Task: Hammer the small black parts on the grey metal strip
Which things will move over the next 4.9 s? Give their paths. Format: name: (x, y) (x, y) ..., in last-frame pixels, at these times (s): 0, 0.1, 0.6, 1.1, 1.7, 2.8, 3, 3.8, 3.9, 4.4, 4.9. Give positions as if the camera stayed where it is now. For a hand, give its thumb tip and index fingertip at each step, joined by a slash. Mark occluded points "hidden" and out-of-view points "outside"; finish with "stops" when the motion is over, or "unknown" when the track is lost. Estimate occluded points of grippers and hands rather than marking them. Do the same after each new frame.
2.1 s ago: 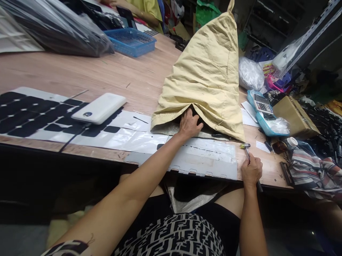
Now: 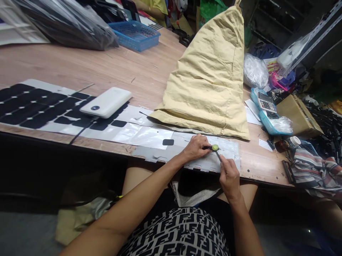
small hammer with yellow tip: (219, 156) (222, 155) (236, 151) (250, 152) (250, 152) (250, 153) (250, 152) (221, 156) (217, 155) (219, 157) (250, 153)
small black oblong part: (209, 148) (210, 148) (212, 148) (211, 163) hidden hidden hidden hidden hidden hidden hidden
small black oblong part: hidden hidden hidden hidden hidden hidden (195, 130) (208, 150) (207, 149) (208, 149) (210, 157)
left hand: (211, 150)/(212, 148) (211, 150)/(212, 148) (211, 150)/(212, 148) (209, 166)/(210, 163) (196, 140)/(196, 140) (196, 122)/(194, 121) (197, 132)/(197, 130) (207, 153)/(208, 149) (207, 152)/(208, 150) (207, 153)/(208, 149) (207, 160)/(208, 157)
right hand: (225, 164)/(220, 154) (227, 164)/(222, 154) (240, 159)/(237, 150) (253, 159)/(252, 153) (253, 159)/(252, 153) (253, 159)/(252, 153) (252, 159)/(252, 153) (226, 163)/(221, 153) (222, 165)/(216, 154) (226, 165)/(220, 155) (253, 160)/(251, 153)

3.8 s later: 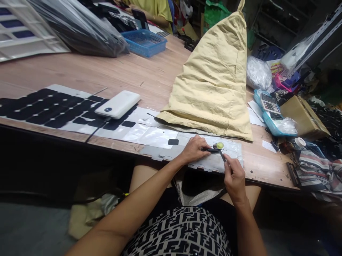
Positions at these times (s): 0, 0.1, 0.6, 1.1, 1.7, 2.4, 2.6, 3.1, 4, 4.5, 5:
small hammer with yellow tip: (223, 156) (219, 155) (221, 157) (253, 153) (253, 153) (252, 153) (253, 154) (253, 155) (221, 152) (221, 152) (246, 150)
small black oblong part: (211, 150) (209, 149) (210, 150) (212, 157) hidden hidden hidden hidden hidden hidden hidden
left hand: (209, 153)/(210, 149) (209, 153)/(210, 150) (209, 153)/(210, 149) (210, 160)/(211, 157) (205, 161)/(206, 157) (193, 121)/(193, 117) (190, 122)/(191, 120) (211, 150)/(214, 147) (208, 150)/(211, 146) stops
right hand: (228, 163)/(223, 153) (224, 164)/(219, 154) (228, 165)/(222, 155) (255, 160)/(254, 154) (255, 161)/(255, 155) (255, 161)/(255, 154) (255, 161)/(255, 155) (255, 161)/(255, 155) (225, 159)/(221, 151) (226, 160)/(222, 152) (249, 157)/(248, 151)

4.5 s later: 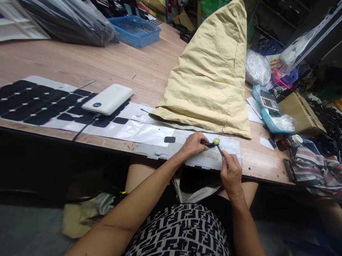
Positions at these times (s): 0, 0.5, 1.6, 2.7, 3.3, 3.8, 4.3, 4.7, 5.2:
small hammer with yellow tip: (220, 150) (245, 148) (249, 149) (249, 149) (249, 149) (229, 152) (218, 153) (226, 152) (246, 149)
left hand: (207, 147)/(209, 144) (208, 149)/(209, 146) (196, 138)/(197, 135) (203, 118)/(201, 117) (207, 148)/(207, 142) (210, 150)/(211, 146) (210, 150)/(210, 147) (210, 150)/(211, 147) (209, 154)/(210, 150)
right hand: (225, 158)/(221, 150) (248, 155)/(246, 148) (251, 156)/(251, 150) (251, 156)/(251, 150) (251, 156)/(251, 150) (233, 159)/(231, 151) (224, 161)/(218, 152) (232, 160)/(227, 151) (248, 156)/(248, 150)

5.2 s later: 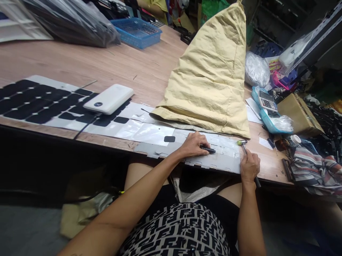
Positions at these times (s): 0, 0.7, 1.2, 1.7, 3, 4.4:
small hammer with yellow tip: (245, 149) (244, 150) (244, 149) (244, 149) (218, 149) (246, 149)
small black oblong part: hidden hidden hidden hidden (208, 143) (206, 179)
left hand: (208, 153)/(209, 150) (203, 158)/(204, 152) (195, 118)/(197, 106) (206, 119)/(203, 118) (209, 147)/(209, 144) (203, 180)/(206, 177)
right hand: (247, 156)/(246, 150) (247, 156)/(246, 150) (247, 156)/(246, 150) (246, 156)/(246, 150) (222, 157)/(218, 149) (248, 155)/(247, 149)

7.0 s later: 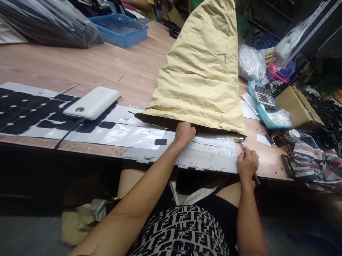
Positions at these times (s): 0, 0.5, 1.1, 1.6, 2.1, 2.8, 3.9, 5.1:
small hammer with yellow tip: (243, 146) (243, 146) (243, 146) (226, 152) (214, 155) (229, 148) (235, 147) (218, 149)
small black oblong part: hidden (180, 130) (204, 149) (207, 149) (205, 148) (206, 148) hidden hidden
small black oblong part: hidden (186, 135) (186, 135) (186, 135) (186, 135) (186, 135) (188, 136) (208, 143)
left hand: (191, 127)/(193, 129) (181, 131)/(183, 122) (202, 150)/(204, 148) (206, 151)/(206, 148) (206, 150)/(207, 147) (206, 150)/(206, 147) (188, 140)/(191, 133) (207, 146)/(208, 143)
right hand: (244, 153)/(245, 147) (244, 153)/(245, 147) (246, 153)/(245, 149) (229, 160)/(228, 151) (220, 164)/(213, 155) (233, 157)/(230, 149) (240, 153)/(237, 147) (223, 157)/(219, 149)

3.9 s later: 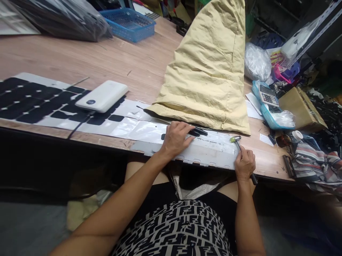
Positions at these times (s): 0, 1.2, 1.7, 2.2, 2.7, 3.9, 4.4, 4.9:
small hammer with yellow tip: (238, 146) (222, 147) (224, 148) (236, 145) (236, 144) (221, 144) (221, 141) (234, 140)
small black oblong part: (192, 133) (212, 141) (212, 141) (212, 142) (206, 172) hidden hidden hidden
small black oblong part: (200, 132) (200, 132) (200, 132) (200, 132) (200, 132) (209, 137) stops
left hand: (193, 136)/(196, 130) (211, 143)/(212, 140) (211, 143)/(212, 141) (211, 144)/(212, 141) (203, 174)/(206, 171) (207, 138)/(208, 136) stops
right hand: (243, 152)/(240, 146) (227, 154)/(224, 147) (228, 155)/(225, 147) (240, 151)/(238, 145) (239, 150)/(237, 144) (225, 151)/(221, 144) (224, 148)/(220, 141) (237, 146)/(234, 140)

